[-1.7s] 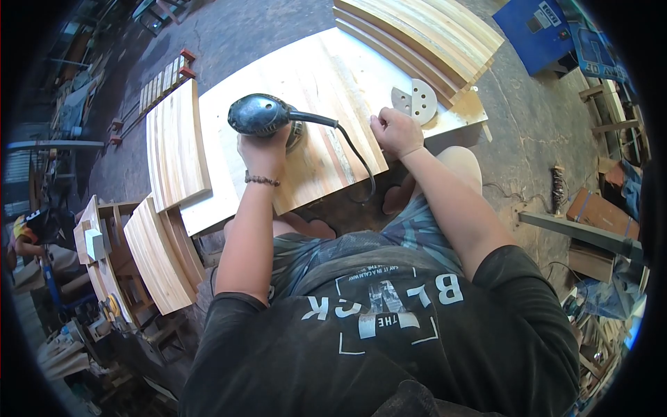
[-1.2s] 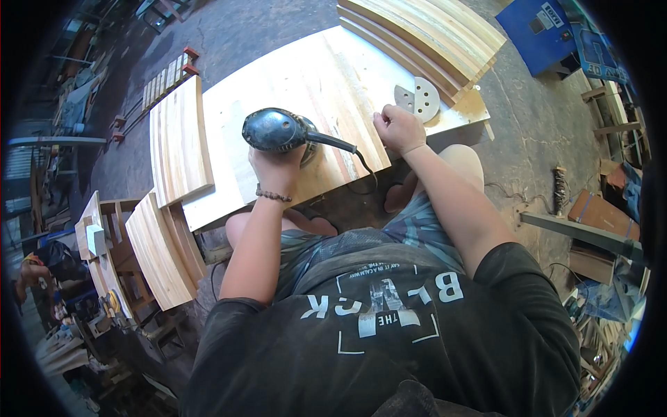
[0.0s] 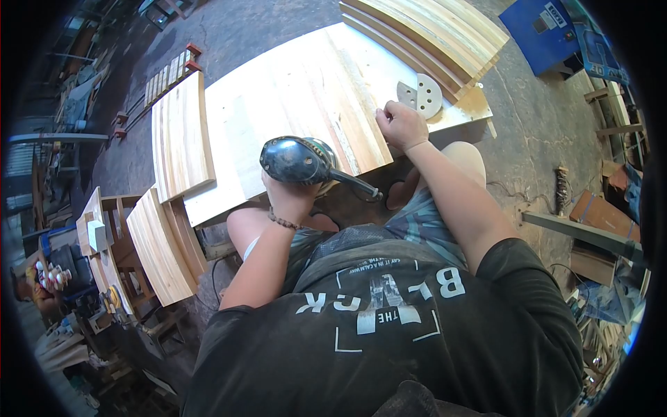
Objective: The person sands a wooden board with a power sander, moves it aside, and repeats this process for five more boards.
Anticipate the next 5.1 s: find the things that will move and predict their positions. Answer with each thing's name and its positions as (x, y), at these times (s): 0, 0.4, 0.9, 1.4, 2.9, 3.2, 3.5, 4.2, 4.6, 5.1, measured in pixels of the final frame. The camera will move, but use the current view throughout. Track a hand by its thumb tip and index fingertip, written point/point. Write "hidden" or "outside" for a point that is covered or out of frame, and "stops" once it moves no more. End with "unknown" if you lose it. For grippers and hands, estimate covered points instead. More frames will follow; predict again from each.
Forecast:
teal and black orbital power sander: (298, 162) (307, 166) (319, 163) (317, 150) (299, 108) (293, 100) (288, 90) (277, 71) (272, 65) (270, 61)
left hand: (319, 172)/(306, 156) (324, 177)/(311, 158) (337, 173)/(324, 155) (334, 162)/(322, 145) (320, 115)/(303, 105) (317, 105)/(299, 98) (310, 94)/(292, 88) (300, 72)/(277, 70) (294, 66)/(267, 64) (293, 60)/(264, 61)

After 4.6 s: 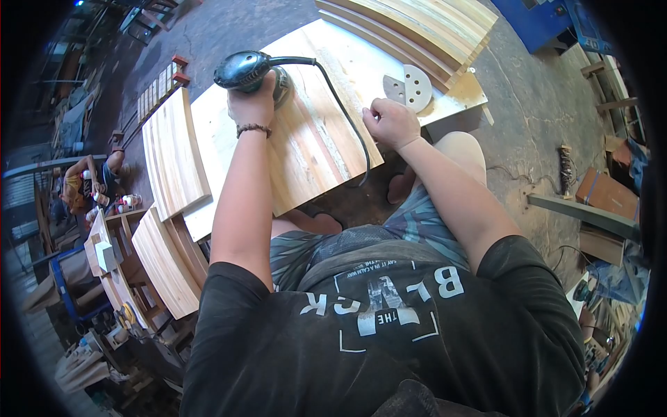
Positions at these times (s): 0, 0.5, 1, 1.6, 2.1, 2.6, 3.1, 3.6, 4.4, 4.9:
teal and black orbital power sander: (250, 75) (248, 71) (244, 67) (239, 63) (239, 58) (238, 52) (249, 41) (269, 38) (289, 100) (284, 124)
left hand: (273, 73)/(246, 74) (270, 67)/(242, 72) (267, 65)/(239, 70) (262, 60)/(234, 64) (260, 55)/(231, 57) (261, 47)/(235, 51) (271, 40)/(249, 47) (291, 42)/(269, 45) (313, 109)/(286, 99) (333, 142)/(303, 111)
right hand: (364, 111)/(375, 117) (360, 114)/(376, 118) (360, 120)/(378, 119) (360, 119)/(377, 120) (360, 120)/(377, 120) (361, 121)/(377, 119) (363, 120)/(379, 121) (365, 116)/(380, 119) (374, 89)/(379, 91) (286, 146)/(290, 104)

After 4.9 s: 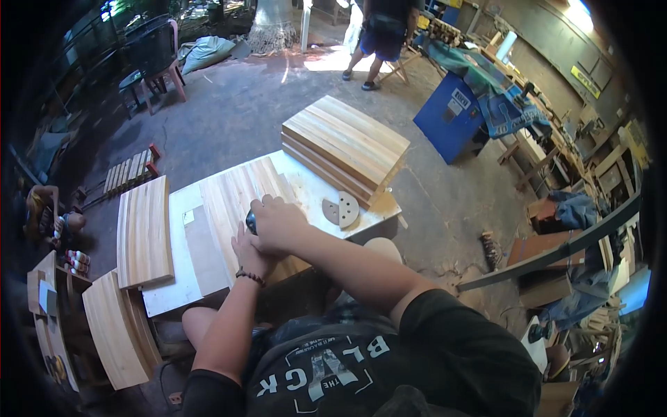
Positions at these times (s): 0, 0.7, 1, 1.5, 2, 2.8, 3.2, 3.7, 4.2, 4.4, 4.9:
teal and black orbital power sander: (255, 222) (272, 227) (287, 262) (286, 238) (267, 192) (264, 156) (264, 168) (278, 220) (284, 254) (279, 257) (270, 244)
left hand: (284, 245)/(264, 220) (261, 271)/(239, 254) (255, 259)/(234, 238) (258, 266)/(239, 243) (264, 261)/(239, 237) (263, 259)/(239, 236) (264, 261)/(240, 237) (264, 261)/(240, 237) (264, 261)/(239, 238) (259, 260)/(241, 240) (253, 258)/(239, 240)
right hand: (255, 237)/(261, 209) (271, 220)/(266, 199) (294, 259)/(284, 237) (289, 230)/(283, 209) (261, 182)/(261, 158) (251, 142)/(255, 121) (256, 156)/(258, 134) (276, 210)/(273, 188) (289, 247)/(280, 223) (285, 252)/(275, 229) (275, 237)/(266, 217)

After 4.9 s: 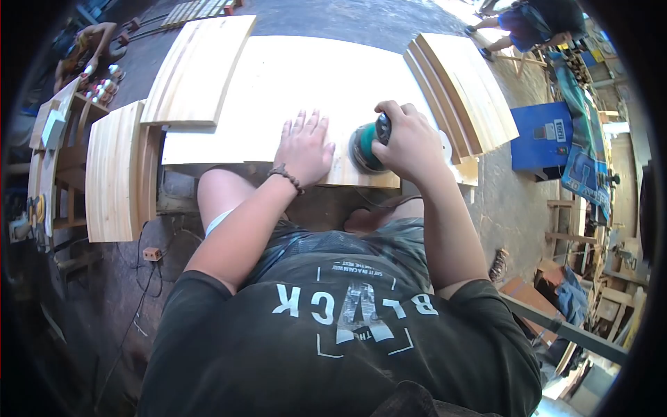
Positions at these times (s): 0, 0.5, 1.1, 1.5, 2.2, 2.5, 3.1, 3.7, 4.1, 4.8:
teal and black orbital power sander: (371, 143) (375, 82) (378, 48) (372, 45) (364, 71) (371, 106) (382, 148) (354, 167) (341, 134) (340, 57)
left hand: (330, 145)/(323, 118) (330, 145)/(323, 117) (330, 146)/(324, 117) (328, 147)/(323, 117) (326, 144)/(321, 116) (311, 136)/(313, 112) (309, 134)/(311, 116) (301, 147)/(291, 125) (293, 165)/(284, 142) (301, 173)/(300, 183)
right hand: (383, 139)/(383, 112) (379, 70)/(384, 47) (377, 30)/(388, 13) (372, 31)/(382, 20) (367, 53)/(372, 35) (372, 90)/(378, 66) (379, 156)/(381, 133) (361, 171)/(360, 136) (351, 128)/(348, 100) (338, 41)/(348, 19)

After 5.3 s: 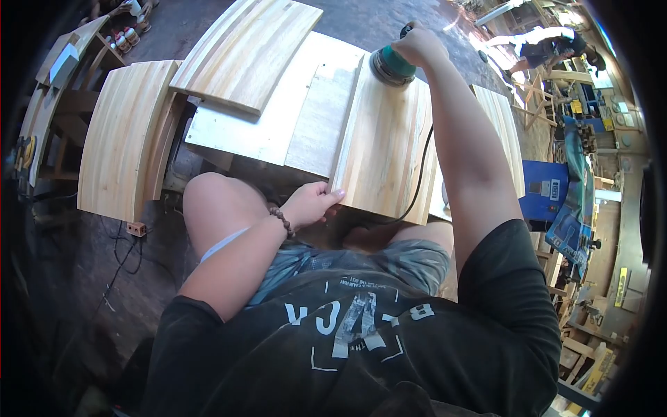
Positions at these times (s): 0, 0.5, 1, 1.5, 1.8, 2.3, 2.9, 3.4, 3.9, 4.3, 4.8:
teal and black orbital power sander: (394, 60) (382, 58) (379, 91) (367, 145) (358, 170) (346, 193) (369, 133) (380, 76) (391, 58) (404, 100) (428, 222)
left hand: (343, 191)/(340, 200) (322, 166)/(335, 189) (300, 153)/(328, 181) (285, 152)/(319, 177) (276, 152)/(315, 176) (275, 152)/(318, 177) (284, 151)/(319, 178) (301, 160)/(320, 180) (301, 159)/(320, 180) (303, 152)/(319, 177) (333, 184)/(323, 170)
right hand: (396, 43)/(410, 27) (384, 40)/(394, 24) (382, 72)/(388, 49) (372, 133)/(371, 103) (364, 172)/(365, 146) (350, 200)/(357, 168) (383, 122)/(381, 97) (384, 57)/(393, 37) (395, 38)/(405, 23) (411, 84)/(417, 61) (432, 226)/(432, 202)

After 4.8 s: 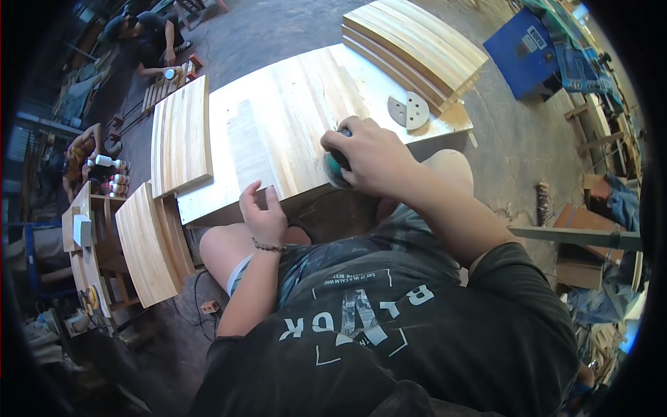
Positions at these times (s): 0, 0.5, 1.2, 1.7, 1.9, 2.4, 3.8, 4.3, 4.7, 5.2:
teal and black orbital power sander: (340, 162) (419, 138) (452, 153) (446, 147) (438, 149) (409, 158) (359, 163) (347, 163) (337, 143) (330, 117)
light striped wooden board: (310, 120) (310, 120) (304, 118) (250, 149) (265, 161) (313, 127) stops
left hand: (269, 188)/(258, 183) (356, 166)/(330, 121) (326, 171)/(338, 142) (200, 193)/(194, 164) (223, 201)/(230, 185) (345, 227)/(341, 218) (328, 186)/(301, 157) (320, 201)/(291, 152) (320, 183)/(287, 148) (313, 175)/(288, 148)
right hand: (347, 162)/(328, 144) (426, 150)/(438, 121) (458, 165)/(474, 139) (453, 157)/(470, 132) (447, 160)/(462, 133) (422, 169)/(432, 135) (367, 154)/(367, 129) (360, 160)/(345, 129) (348, 139)/(338, 113) (336, 104)/(329, 85)

